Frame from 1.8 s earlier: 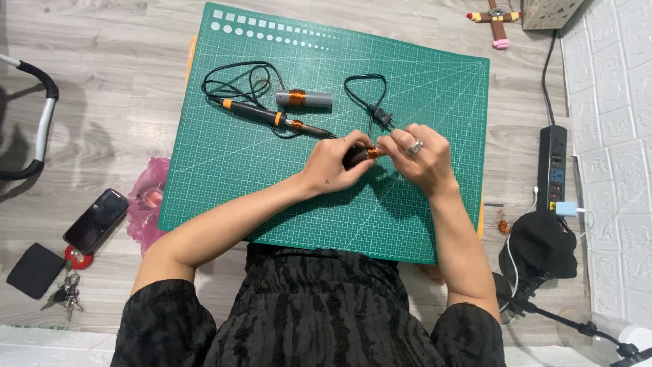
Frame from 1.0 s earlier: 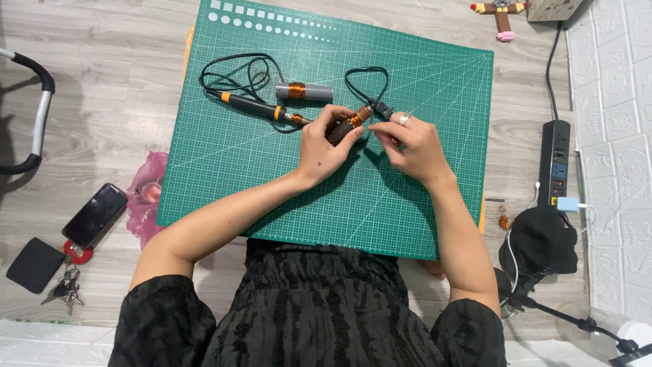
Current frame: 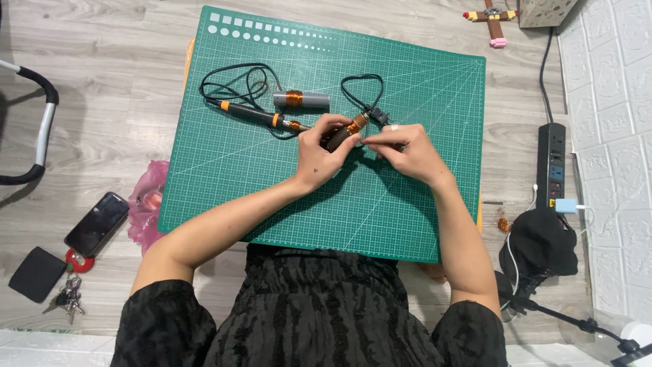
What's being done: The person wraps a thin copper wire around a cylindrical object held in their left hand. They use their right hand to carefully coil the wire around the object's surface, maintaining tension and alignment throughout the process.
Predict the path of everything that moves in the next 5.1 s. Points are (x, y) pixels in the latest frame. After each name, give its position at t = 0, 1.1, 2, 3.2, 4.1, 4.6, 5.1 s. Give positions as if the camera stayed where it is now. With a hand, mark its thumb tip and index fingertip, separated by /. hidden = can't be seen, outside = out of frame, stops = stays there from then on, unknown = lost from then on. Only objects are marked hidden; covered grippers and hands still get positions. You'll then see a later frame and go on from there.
dark brown cylindrical handle with copper winding: (345, 133) (364, 159) (346, 135) (349, 144) (359, 154) (359, 153) (348, 137)
small bundle of thin copper wire: hidden hidden (384, 145) (391, 139) (378, 130) hidden hidden
left hand: (357, 132)/(350, 122) (369, 166)/(368, 137) (360, 139)/(352, 126) (363, 146)/(357, 135) (366, 158)/(366, 142) (368, 158)/(369, 142) (363, 140)/(353, 129)
right hand: (372, 145)/(364, 145) (377, 137)/(380, 140) (370, 140)/(366, 142) (374, 145)/(372, 143) (372, 138)/(380, 135) (374, 137)/(378, 139) (372, 137)/(369, 136)

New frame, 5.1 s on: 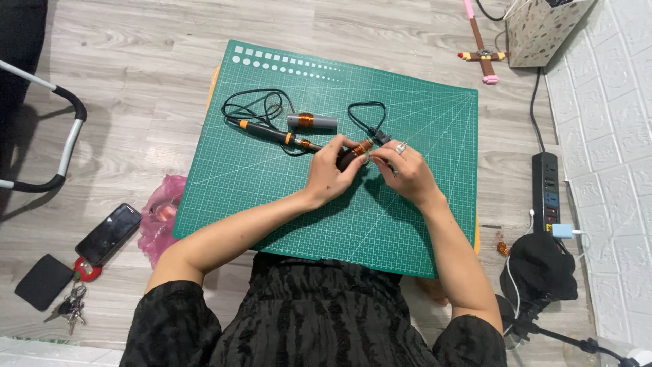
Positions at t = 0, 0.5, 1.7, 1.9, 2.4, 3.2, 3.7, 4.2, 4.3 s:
dark brown cylindrical handle with copper winding: (351, 155) (346, 148) (358, 159) (352, 148) (344, 141) (344, 140) (349, 150) (374, 191) (374, 190)
left hand: (365, 157)/(357, 147) (358, 148)/(351, 139) (372, 164)/(366, 153) (366, 151)/(359, 142) (351, 137)/(345, 131) (349, 135)/(343, 131) (343, 140)/(347, 136) (373, 196)/(391, 163) (372, 197)/(391, 159)
right hand: (373, 154)/(371, 153) (379, 157)/(370, 156) (381, 153)/(380, 157) (380, 151)/(380, 155) (384, 152)/(380, 151) (406, 149)/(395, 144) (399, 162)/(385, 158) (399, 143)/(387, 133) (406, 137)/(392, 128)

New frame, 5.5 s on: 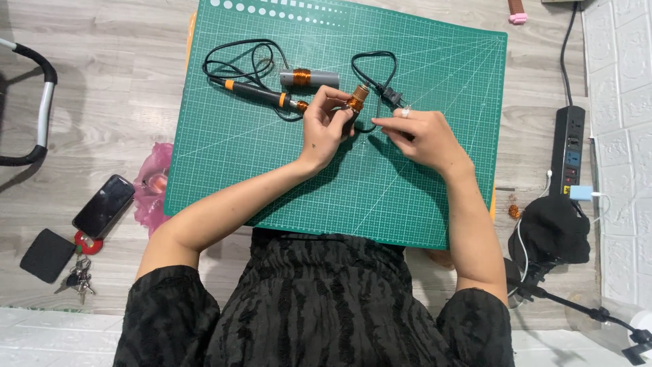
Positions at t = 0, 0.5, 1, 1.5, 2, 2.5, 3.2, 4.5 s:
dark brown cylindrical handle with copper winding: (350, 111) (369, 138) (371, 150) (360, 121) (368, 136) (369, 138) (374, 151) (371, 145)
left hand: (348, 110)/(349, 99) (369, 135)/(378, 125) (374, 157)/(386, 124) (361, 119)/(366, 110) (368, 137)/(375, 126) (367, 134)/(376, 124) (373, 150)/(384, 127) (372, 150)/(381, 113)
right hand: (385, 125)/(376, 125) (395, 128)/(387, 126) (386, 120)/(388, 120) (383, 121)/(388, 125) (396, 128)/(385, 126) (394, 132)/(387, 136) (397, 110)/(393, 114) (384, 122)/(387, 124)

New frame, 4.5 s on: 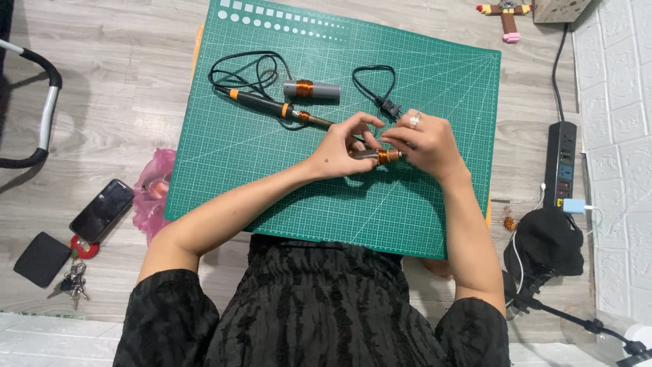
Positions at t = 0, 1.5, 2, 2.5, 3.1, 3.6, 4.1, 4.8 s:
dark brown cylindrical handle with copper winding: (372, 155) (354, 125) (368, 146) (368, 150) (357, 125) (358, 129) (363, 138) (372, 156)
left hand: (373, 160)/(381, 124) (350, 120)/(354, 112) (369, 144)/(375, 132) (376, 154)/(378, 135) (358, 126)/(360, 115) (356, 125)/(359, 115) (362, 132)/(367, 123) (376, 163)/(386, 124)
right hand: (384, 134)/(388, 135) (377, 135)/(372, 133) (391, 137)/(385, 131) (382, 135)/(383, 134) (380, 132)/(376, 134) (382, 139)/(380, 138) (385, 137)/(383, 138) (388, 132)/(392, 127)

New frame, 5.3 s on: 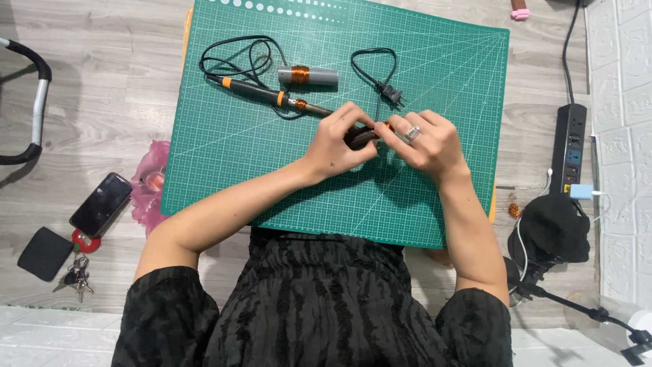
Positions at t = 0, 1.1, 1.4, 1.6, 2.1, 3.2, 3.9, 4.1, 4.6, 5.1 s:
dark brown cylindrical handle with copper winding: (365, 137) (351, 109) (364, 127) (370, 144) (371, 146) (353, 113) (358, 125) (372, 150) (364, 141) (363, 124)
small bundle of thin copper wire: (388, 125) (401, 125) (404, 125) (402, 124) hidden (393, 136) hidden hidden hidden (397, 132)
left hand: (373, 136)/(373, 125) (350, 110)/(351, 99) (366, 128)/(369, 116) (373, 147)/(378, 132) (373, 154)/(381, 116) (352, 111)/(353, 101) (355, 120)/(360, 109) (375, 151)/(381, 130) (373, 143)/(376, 126) (370, 127)/(369, 115)
right hand: (382, 124)/(381, 125) (384, 126)/(402, 145) (390, 123)/(397, 139) (381, 121)/(383, 120) (382, 116)/(386, 119) (377, 133)/(374, 123) (386, 130)/(383, 125) (386, 128)/(383, 123) (379, 124)/(384, 132) (374, 124)/(378, 128)

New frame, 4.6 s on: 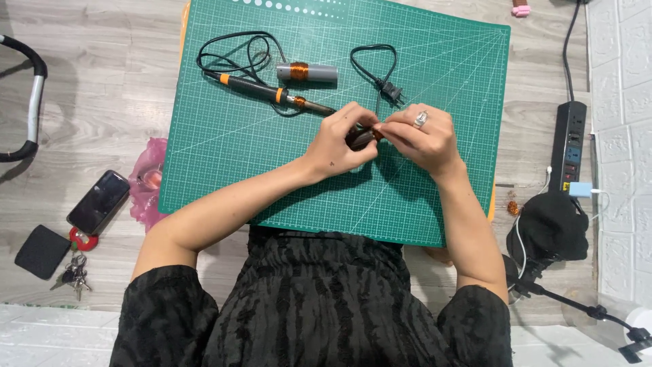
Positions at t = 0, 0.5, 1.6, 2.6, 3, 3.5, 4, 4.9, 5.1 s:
dark brown cylindrical handle with copper winding: (365, 138) (364, 121) (356, 118) (372, 145) (361, 130) (357, 112) (357, 113) (359, 114) (369, 127)
left hand: (373, 140)/(377, 123) (370, 124)/(369, 111) (355, 110)/(360, 99) (379, 151)/(377, 133) (378, 128)/(374, 118) (366, 114)/(356, 102) (369, 118)/(358, 104) (361, 109)/(361, 101) (374, 125)/(377, 115)

